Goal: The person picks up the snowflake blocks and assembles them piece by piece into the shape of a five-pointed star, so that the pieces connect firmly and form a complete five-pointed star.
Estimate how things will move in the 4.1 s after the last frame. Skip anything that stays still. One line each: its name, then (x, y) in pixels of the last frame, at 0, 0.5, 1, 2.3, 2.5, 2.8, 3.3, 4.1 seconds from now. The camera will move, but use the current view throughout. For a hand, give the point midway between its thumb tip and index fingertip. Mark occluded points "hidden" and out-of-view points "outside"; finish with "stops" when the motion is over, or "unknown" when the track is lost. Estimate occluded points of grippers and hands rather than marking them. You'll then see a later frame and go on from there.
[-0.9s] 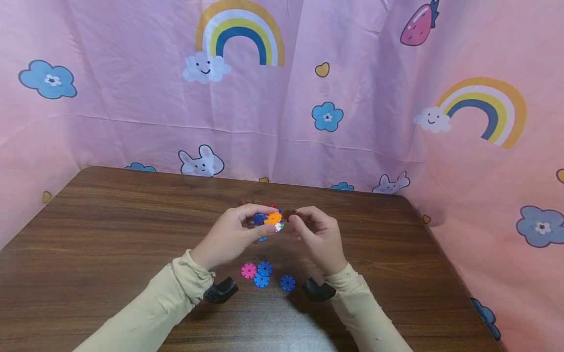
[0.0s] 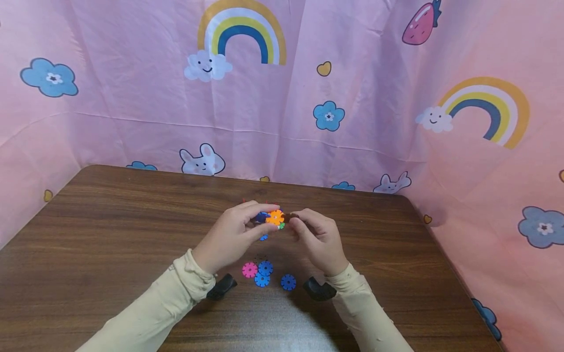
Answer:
left hand: (271, 219) (269, 220) (260, 212) (262, 215) (262, 214) (261, 212) (263, 217) (261, 219)

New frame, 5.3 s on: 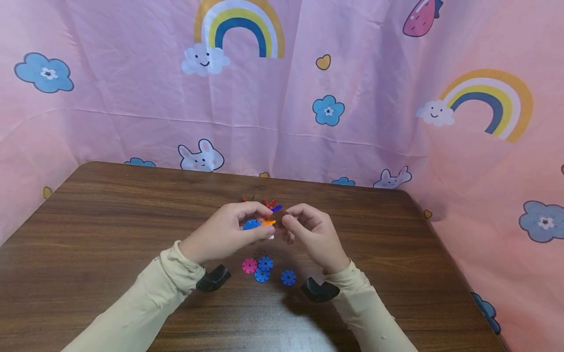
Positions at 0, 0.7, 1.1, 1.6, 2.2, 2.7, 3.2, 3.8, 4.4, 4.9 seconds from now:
blue, orange and white snowflake block assembly: (262, 226) (253, 212) (253, 212) (251, 212) (255, 207) (261, 208) (265, 210) stops
brown snowflake block: (279, 217) (259, 197) (260, 196) (261, 195) (267, 195) (272, 195) (276, 200) (281, 200) (277, 195) (276, 192)
blue snowflake block: (265, 264) (265, 263) (266, 265) (271, 262) (281, 226) (287, 212) stops
left hand: (266, 225) (255, 208) (256, 213) (254, 208) (255, 209) (262, 211) (263, 212) (266, 215) (268, 209) (267, 206)
right hand: (274, 218) (256, 263) (259, 265) (262, 263) (272, 226) (280, 212) (280, 213) (278, 216) (277, 211) (279, 208)

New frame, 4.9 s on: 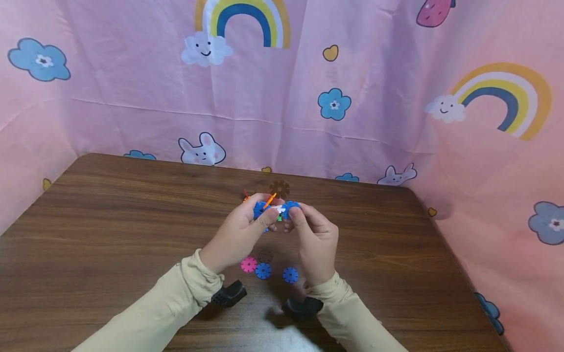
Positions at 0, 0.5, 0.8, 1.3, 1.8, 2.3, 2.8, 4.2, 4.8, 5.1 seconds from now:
blue, orange and white snowflake block assembly: (269, 206) (271, 209) (271, 211) (270, 209) (242, 212) (237, 216) (238, 231) hidden hidden hidden
brown snowflake block: (279, 190) (282, 195) (282, 199) (282, 200) (251, 201) (240, 205) hidden hidden hidden hidden
blue snowflake block: (290, 210) (292, 210) (292, 212) (289, 209) (254, 217) (249, 216) (247, 216) hidden hidden hidden
pink snowflake block: (249, 264) (249, 264) (249, 264) (249, 264) (249, 264) (249, 264) (249, 264) (261, 219) (271, 226) (272, 221)
dark gray-brown snowflake block: (264, 256) (264, 256) (264, 256) (264, 256) (264, 256) (264, 256) (264, 256) (267, 259) (273, 261) (283, 233)
left hand: (271, 204) (270, 212) (271, 216) (268, 214) (236, 221) (230, 215) (239, 218) (258, 224) (263, 227) (261, 222)
right hand: (282, 206) (283, 209) (282, 211) (277, 212) (281, 218) (276, 248) (274, 253) (260, 258) (267, 256) (274, 237)

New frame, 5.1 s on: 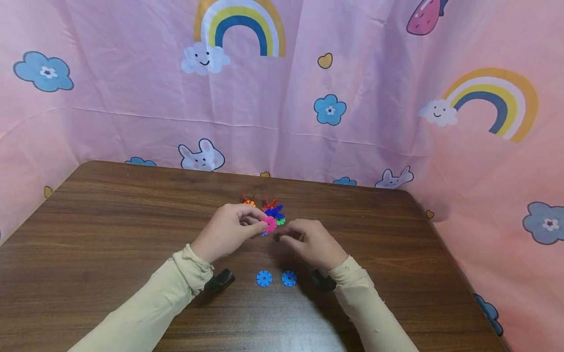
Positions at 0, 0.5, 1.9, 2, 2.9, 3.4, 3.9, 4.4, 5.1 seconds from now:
pink snowflake block: (269, 224) (272, 217) (261, 207) (261, 206) (267, 212) (270, 213) (273, 217) (272, 221) (270, 224)
dark gray-brown snowflake block: (280, 235) (286, 214) hidden hidden (271, 200) (274, 202) hidden hidden hidden
blue snowflake block: (264, 279) (264, 279) (264, 279) (264, 279) (279, 232) (291, 211) (288, 215) (286, 219) (280, 223)
left hand: (259, 225) (260, 218) (253, 209) (252, 208) (255, 211) (258, 212) (261, 216) (261, 220) (260, 224)
right hand: (272, 240) (278, 217) (256, 244) (253, 263) (268, 237) (284, 215) (279, 216) (278, 219) (273, 222)

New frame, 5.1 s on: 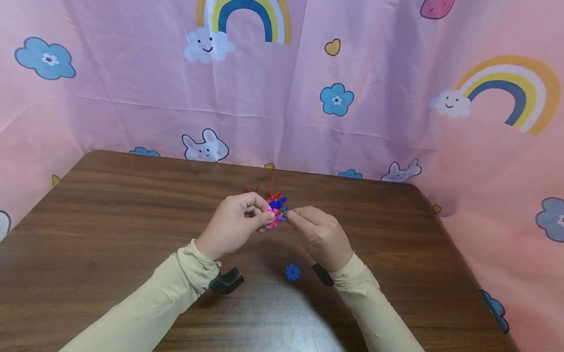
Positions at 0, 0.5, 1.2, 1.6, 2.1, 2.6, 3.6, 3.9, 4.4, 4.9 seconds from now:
blue, orange and white snowflake block assembly: hidden hidden hidden (241, 219) (242, 223) (253, 207) (259, 205) stops
brown snowflake block: hidden hidden hidden hidden (238, 207) (248, 192) (252, 189) stops
blue snowflake block: hidden hidden hidden (250, 214) (251, 211) (263, 195) (272, 191) stops
pink snowflake block: (273, 218) (269, 201) (285, 213) (290, 216) (291, 214) (296, 209) (297, 209) (296, 209) (294, 210) (297, 207)
blue snowflake block: (283, 217) (280, 193) (295, 208) (293, 206) (295, 206) (300, 199) (296, 198) (294, 198) (291, 200) (296, 197)
left hand: (263, 218) (260, 204) (257, 210) (226, 209) (229, 230) (240, 196) (252, 202) (254, 204) (259, 196) (259, 197)
right hand: (277, 216) (274, 204) (273, 216) (274, 219) (278, 220) (282, 214) stops

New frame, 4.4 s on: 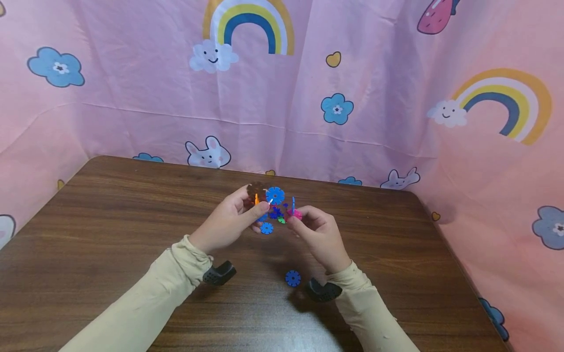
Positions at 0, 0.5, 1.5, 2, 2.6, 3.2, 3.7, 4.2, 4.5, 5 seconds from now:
blue, orange and white snowflake block assembly: (262, 210) (262, 211) (258, 217) (257, 221) (258, 228) (259, 231) (268, 234) (269, 238) (269, 237) (276, 238)
brown snowflake block: (256, 192) (255, 192) (254, 196) (250, 203) (249, 207) (250, 210) (254, 214) (254, 219) (252, 217) hidden
blue snowflake block: (275, 196) (275, 196) (273, 202) (270, 206) (270, 209) (272, 211) (272, 213) (268, 217) (267, 214) (271, 219)
left hand: (262, 201) (262, 202) (261, 203) (260, 205) (262, 208) (264, 210) (268, 213) (270, 217) (268, 215) (272, 217)

